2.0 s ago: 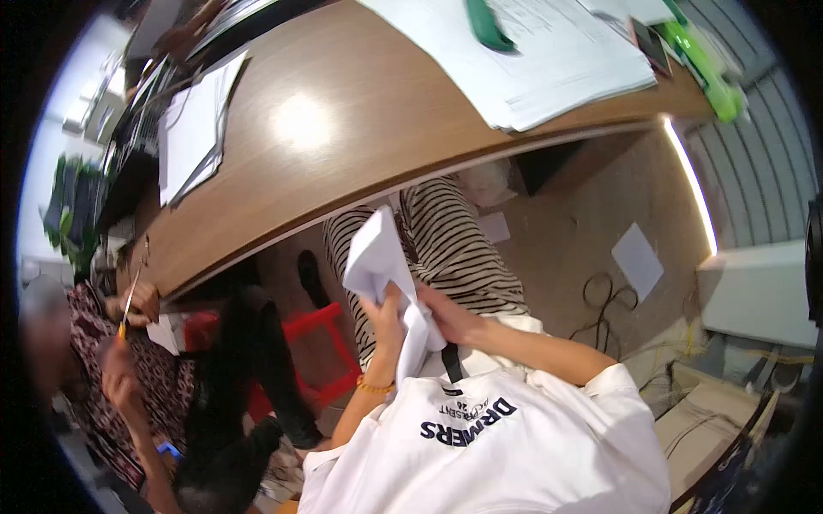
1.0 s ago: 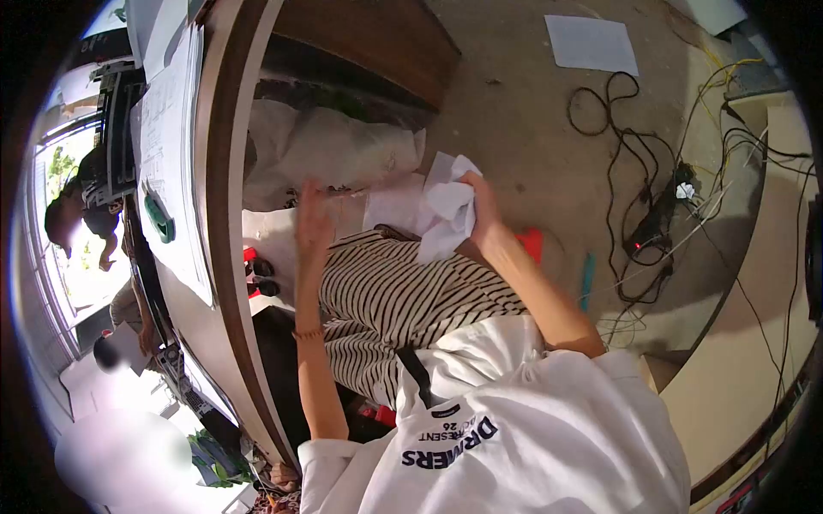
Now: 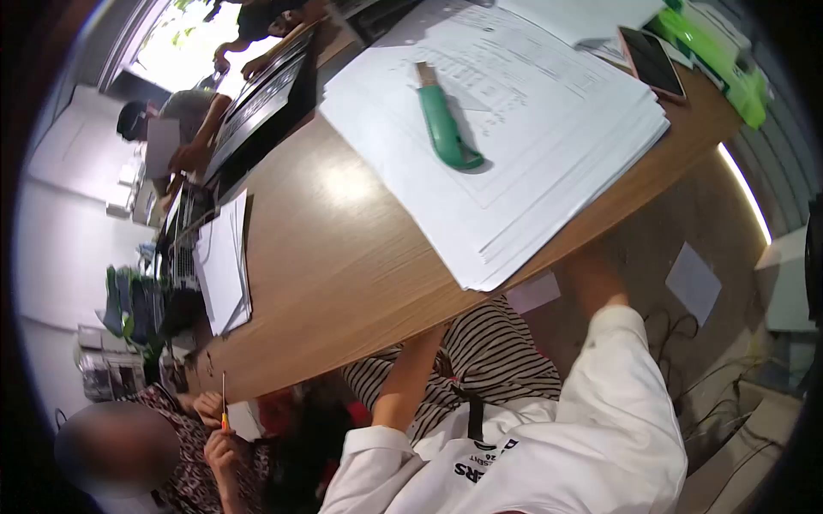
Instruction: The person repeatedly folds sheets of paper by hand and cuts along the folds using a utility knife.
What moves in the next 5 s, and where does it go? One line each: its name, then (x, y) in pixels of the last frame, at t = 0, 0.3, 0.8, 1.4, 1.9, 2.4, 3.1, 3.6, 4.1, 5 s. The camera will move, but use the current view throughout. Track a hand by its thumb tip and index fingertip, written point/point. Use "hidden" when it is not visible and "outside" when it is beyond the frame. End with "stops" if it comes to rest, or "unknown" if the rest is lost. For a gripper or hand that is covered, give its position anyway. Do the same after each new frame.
green utility knife: (441, 123) (441, 123) (426, 110) (515, 38) (516, 53) stops
large white sheet with house drawing: (495, 144) (495, 144) (495, 144) (389, 205) (383, 261) (366, 261) (334, 203) (332, 183) (354, 177) (361, 179)
left hand: (485, 293)/(471, 261) (451, 408)/(467, 374) (402, 203)/(404, 165) (297, 245)/(306, 230) (299, 265)/(303, 265) (281, 280)/(309, 277) (273, 249)/(284, 246) (272, 245)/(247, 217) (320, 256)/(304, 224) (321, 259)/(308, 225)
right hand: (554, 223)/(562, 212) (583, 276)/(578, 253) (432, 138)/(428, 85) (510, 57)/(505, 23) (480, 379)/(427, 347) (383, 367)/(381, 353) (316, 196)/(274, 157) (362, 236)/(334, 179) (368, 233)/(351, 181) (368, 239)/(355, 184)

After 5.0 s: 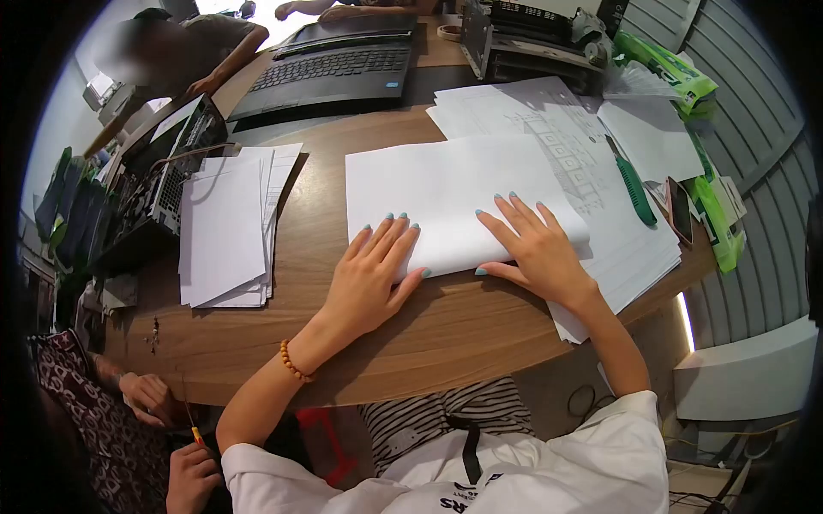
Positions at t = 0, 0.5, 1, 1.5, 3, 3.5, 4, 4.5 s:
green utility knife: (633, 184) (633, 184) (633, 184) (633, 184) (633, 184) (633, 184) (649, 174) (620, 225)
large white sheet with house drawing: (460, 206) (459, 207) (470, 205) (477, 208) (411, 227) (402, 213) (380, 234) (368, 242)
left hand: (416, 272)/(411, 229) (409, 273)/(428, 238) (411, 277)/(437, 253) (412, 277)/(438, 252) (323, 345)/(355, 309) (436, 285)/(457, 244) (423, 252)/(418, 210) (404, 235)/(403, 230)
right hand: (479, 271)/(485, 215) (487, 287)/(488, 220) (428, 358)/(442, 275) (564, 286)/(594, 244) (443, 319)/(437, 287) (622, 182)/(644, 154) (649, 196)/(654, 197) (557, 259)/(558, 227)

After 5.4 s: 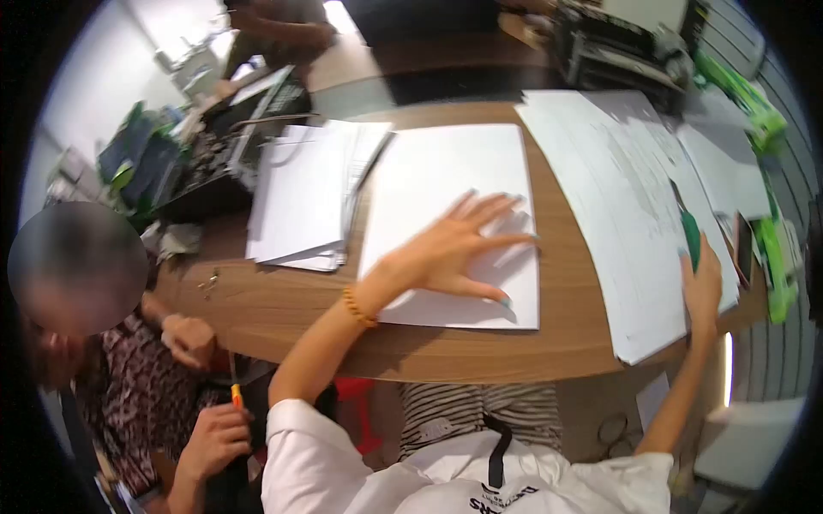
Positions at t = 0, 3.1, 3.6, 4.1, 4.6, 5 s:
green utility knife: (691, 234) (553, 266) (585, 301) (609, 329) (627, 351) (580, 398)
large white sheet with house drawing: (453, 221) (444, 219) (446, 227) (451, 232) (456, 237) (469, 241)
left hand: (501, 304)/(531, 239) (522, 294)/(535, 219) (514, 293)/(526, 218) unknown
right hand: (688, 255)/(704, 233) (547, 299)/(574, 278) (621, 303)/(643, 286) unknown

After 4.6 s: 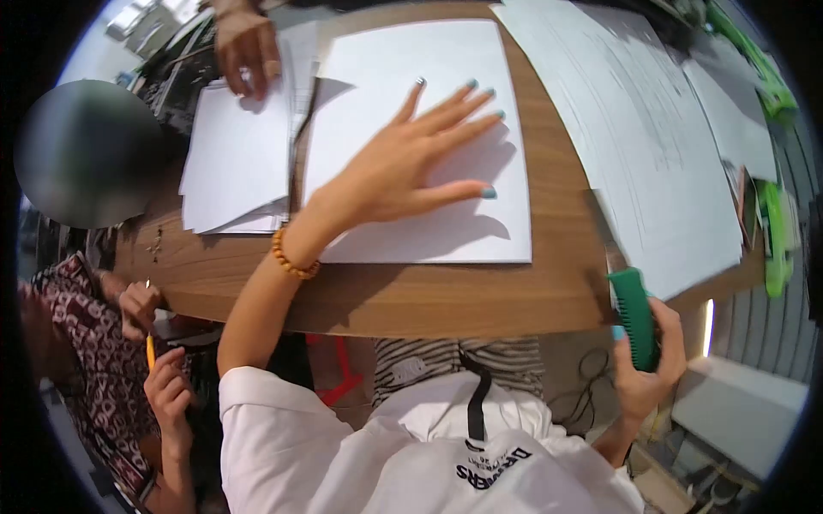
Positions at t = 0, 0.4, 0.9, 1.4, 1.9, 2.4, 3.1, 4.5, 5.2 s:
green utility knife: (629, 301) (572, 354) (561, 335) (559, 352) (571, 343) (569, 355) (547, 382) (531, 147) (659, 128)
large white sheet with house drawing: (414, 148) (432, 153) (429, 147) (423, 150) (413, 148) (426, 154) (414, 204) (408, 198) (398, 205)
left hand: (477, 195)/(502, 121) (495, 232)/(515, 144) (500, 239)/(501, 136) (493, 251)/(489, 138) (510, 249)/(510, 155) (502, 252)/(512, 155) (496, 310)/(490, 179) (482, 340)/(478, 208) (479, 325)/(485, 211)
right hand: (625, 334)/(650, 298) (575, 380)/(602, 350) (563, 364)/(589, 332) (560, 383)/(588, 350) (569, 368)/(594, 337) (566, 377)/(595, 348) (548, 408)/(574, 385) (537, 185)/(556, 144) (552, 297)/(563, 216)

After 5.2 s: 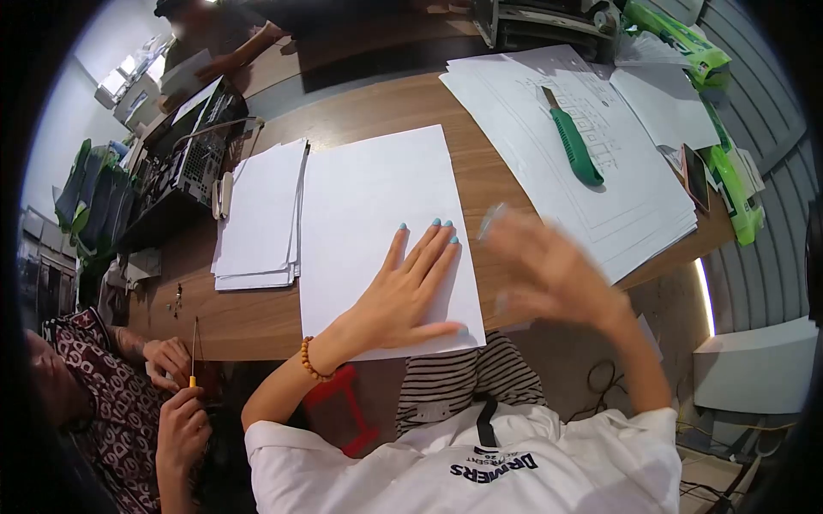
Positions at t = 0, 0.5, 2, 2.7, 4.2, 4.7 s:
large white sheet with house drawing: (386, 244) (409, 266) (425, 264) (426, 258) (409, 269) (409, 276)
left hand: (462, 326)/(450, 239) (381, 276)/(429, 235) (391, 231)/(403, 202) (445, 312)/(443, 256) (399, 356)/(398, 333) (403, 351)/(395, 341)
right hand: (511, 290)/(503, 228) (547, 323)/(532, 306) (469, 309)/(450, 260) (473, 321)/(459, 264) (457, 387)/(442, 315) (482, 338)/(480, 277)

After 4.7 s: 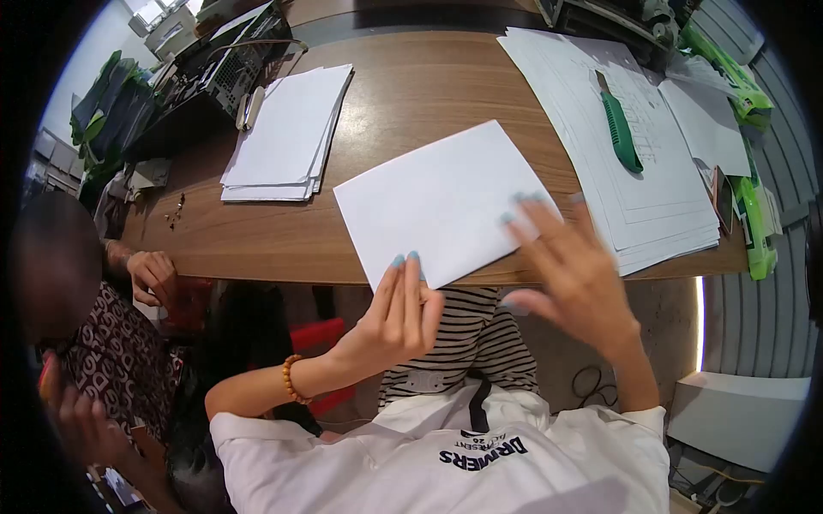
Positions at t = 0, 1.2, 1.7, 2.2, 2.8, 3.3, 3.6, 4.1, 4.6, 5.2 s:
green utility knife: (619, 126) (619, 126) (619, 126) (619, 126) (638, 234) (565, 295) (562, 291) (561, 286) (550, 298) (537, 224)
large white sheet with house drawing: (444, 209) (437, 230) (450, 226) (475, 178) (429, 172) (427, 172) (428, 171) (430, 174) (425, 184) (424, 186)
left hand: (420, 293)/(412, 281) (370, 308)/(373, 290) (280, 278)/(261, 213) (466, 285)/(503, 231) (466, 194)/(460, 137) (464, 189)/(453, 131) (460, 189)/(456, 131) (465, 204)/(454, 137) (465, 232)/(441, 149) (467, 232)/(441, 152)
right hand: (509, 293)/(521, 224) (527, 272)/(520, 258) (633, 189)/(625, 166) (566, 119)/(557, 76) (651, 265)/(659, 229) (585, 324)/(594, 291) (585, 322)/(594, 289) (579, 318)/(588, 284) (566, 331)/(572, 297) (557, 260)/(556, 223)

